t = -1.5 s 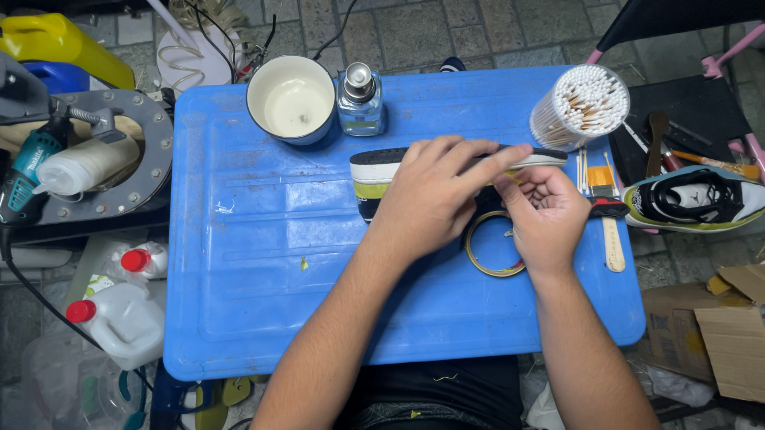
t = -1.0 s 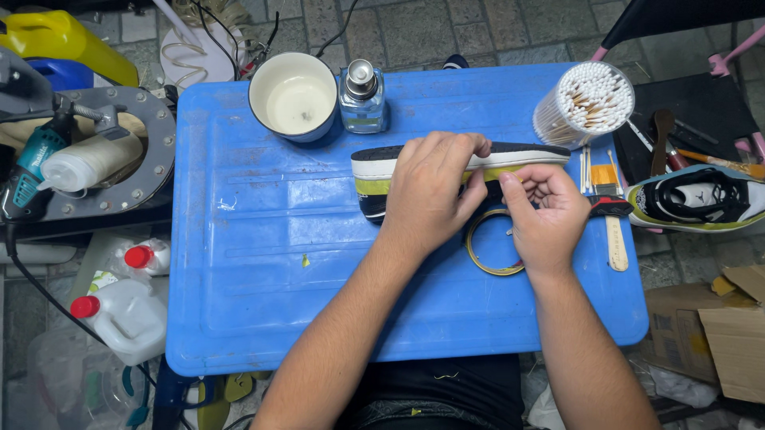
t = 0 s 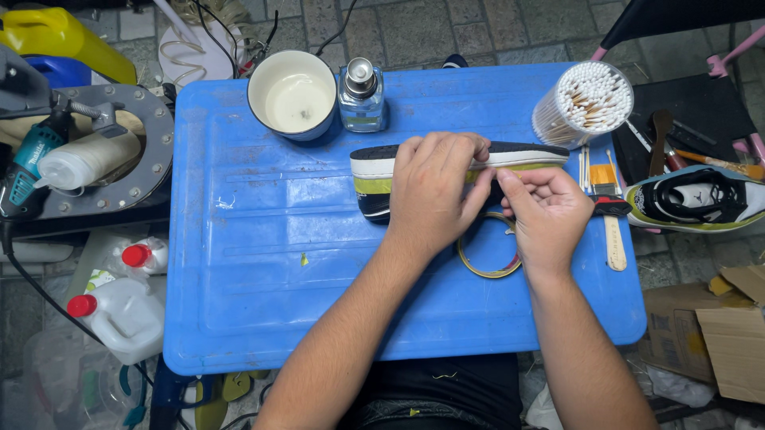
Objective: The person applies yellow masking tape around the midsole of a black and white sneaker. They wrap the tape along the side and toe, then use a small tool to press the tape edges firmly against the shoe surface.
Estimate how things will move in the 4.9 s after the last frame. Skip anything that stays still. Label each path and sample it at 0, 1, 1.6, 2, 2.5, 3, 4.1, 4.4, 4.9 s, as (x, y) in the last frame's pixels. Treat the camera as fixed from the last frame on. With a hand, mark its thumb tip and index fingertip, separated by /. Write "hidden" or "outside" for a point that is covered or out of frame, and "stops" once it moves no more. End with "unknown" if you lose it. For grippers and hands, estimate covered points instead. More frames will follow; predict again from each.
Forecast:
black and white sneaker with yellow tape: (459, 177) (458, 177) (457, 178) (457, 177) (460, 178) (463, 179) (430, 183) (434, 182) (424, 197)
left hand: (489, 173)/(481, 152) (487, 173)/(479, 156) (481, 174)/(477, 153) (464, 175)/(469, 156) (458, 173)/(469, 142) (452, 177)/(471, 139) (383, 189)/(382, 131) (374, 185)/(362, 135) (346, 195)/(337, 160)
right hand: (507, 174)/(515, 176) (511, 171)/(514, 178) (520, 171)/(526, 178) (515, 173)/(532, 171) (492, 182)/(504, 174) (491, 177)/(504, 171) (451, 173)/(484, 135) (489, 165)/(500, 136) (488, 174)/(509, 140)

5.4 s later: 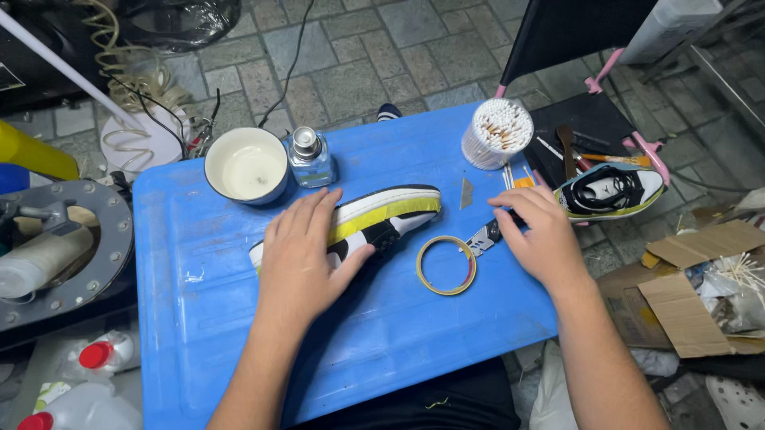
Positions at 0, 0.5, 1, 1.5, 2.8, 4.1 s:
small metal blade: (466, 193) (497, 200) (401, 201) (374, 218) (361, 226) (361, 227)
left hand: (368, 251)/(333, 192) (375, 267)/(352, 199) (342, 235)/(348, 205) (339, 231)/(340, 202) stops
right hand: (497, 214)/(494, 203) (495, 206)/(502, 197) (416, 207)/(410, 187) (388, 230)/(379, 211) (373, 236)/(367, 223) (371, 238)/(365, 226)

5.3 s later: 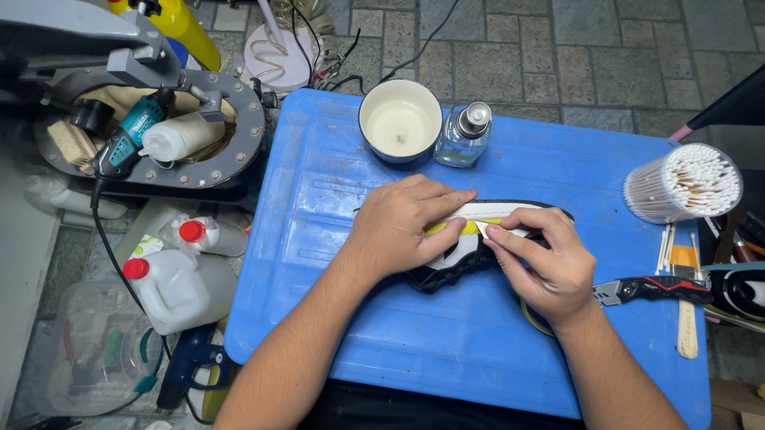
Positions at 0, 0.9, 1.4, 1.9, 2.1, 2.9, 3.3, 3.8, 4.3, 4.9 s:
small metal blade: (484, 229) (485, 231) (486, 229) (503, 228) (503, 228) (515, 228) (506, 230) (511, 227) (517, 228) (521, 229)
right hand: (487, 242)/(490, 229) (486, 243)/(493, 233) (490, 241)/(494, 230) (505, 237)/(508, 224) (506, 238)/(509, 224) (518, 238)/(522, 226) (507, 243)/(515, 231) (516, 237)/(519, 223) (521, 238)/(525, 227) (530, 244)/(533, 231)

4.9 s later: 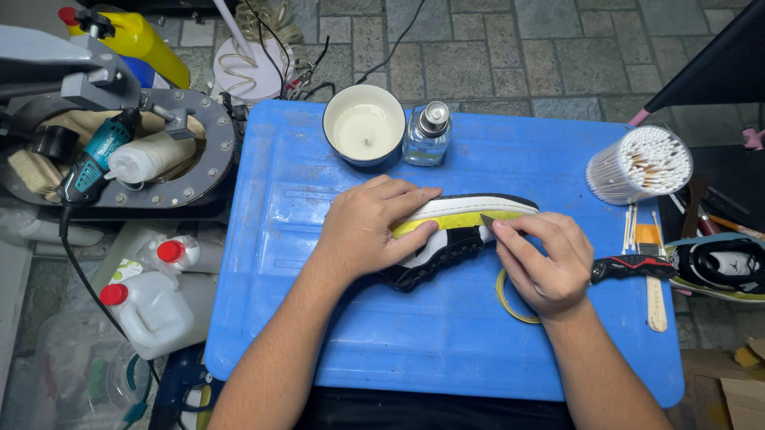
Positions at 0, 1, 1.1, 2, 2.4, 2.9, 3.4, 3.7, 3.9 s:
small metal blade: (489, 222) (502, 217) (505, 217) (506, 219) (517, 217) stops
right hand: (500, 236)/(499, 223) (503, 232)/(507, 220) (504, 231)/(509, 221) (506, 233)/(510, 222) (516, 229)/(519, 220) (523, 228)/(527, 221) stops

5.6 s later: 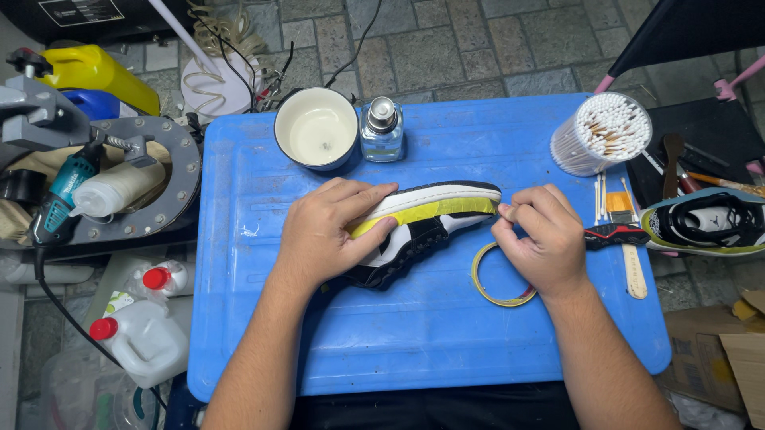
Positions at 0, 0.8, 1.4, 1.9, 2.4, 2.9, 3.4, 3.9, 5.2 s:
black and white sneaker with yellow tape: (397, 228) (397, 229) (397, 229) (396, 229) (391, 219) (338, 232) (307, 232) (297, 241) (294, 239)
small metal blade: (497, 208) (503, 210) (508, 209) (499, 210) (496, 204) (473, 213) (431, 226) (417, 237) (411, 243)
left hand: (391, 222)/(392, 187) (391, 222)/(392, 186) (391, 221)/(392, 186) (393, 223)/(392, 185) (406, 269)/(413, 173) (333, 282)/(362, 180) (383, 268)/(364, 174) (372, 285)/(376, 202) (377, 283)/(373, 198)
right hand: (503, 212)/(510, 215) (508, 214)/(514, 215) (512, 214)/(520, 213) (505, 213)/(511, 211) (498, 212)/(505, 207) (481, 218)/(483, 211) (443, 232)/(437, 220) (425, 244)/(421, 233) (417, 249)/(416, 241)

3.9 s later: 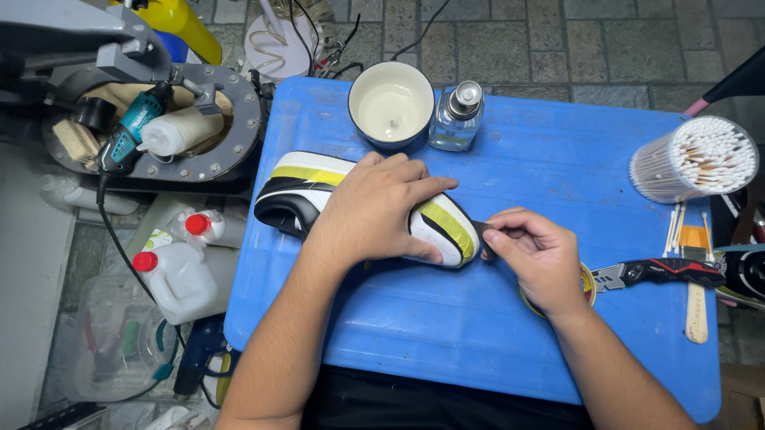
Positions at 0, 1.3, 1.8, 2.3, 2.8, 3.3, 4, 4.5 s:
left hand: (435, 268)/(452, 185) (440, 266)/(450, 180) (438, 266)/(451, 182) (439, 267)/(450, 183) (439, 267)/(450, 183) (457, 241)/(446, 169) (460, 240)/(445, 175) (460, 242)/(445, 176)
right hand: (489, 236)/(487, 225) (483, 239)/(483, 232) (484, 243)/(484, 233) (482, 243)/(485, 236) (479, 244)/(485, 237) (496, 234)/(505, 231) (494, 232)/(497, 224) (493, 233)/(493, 227)

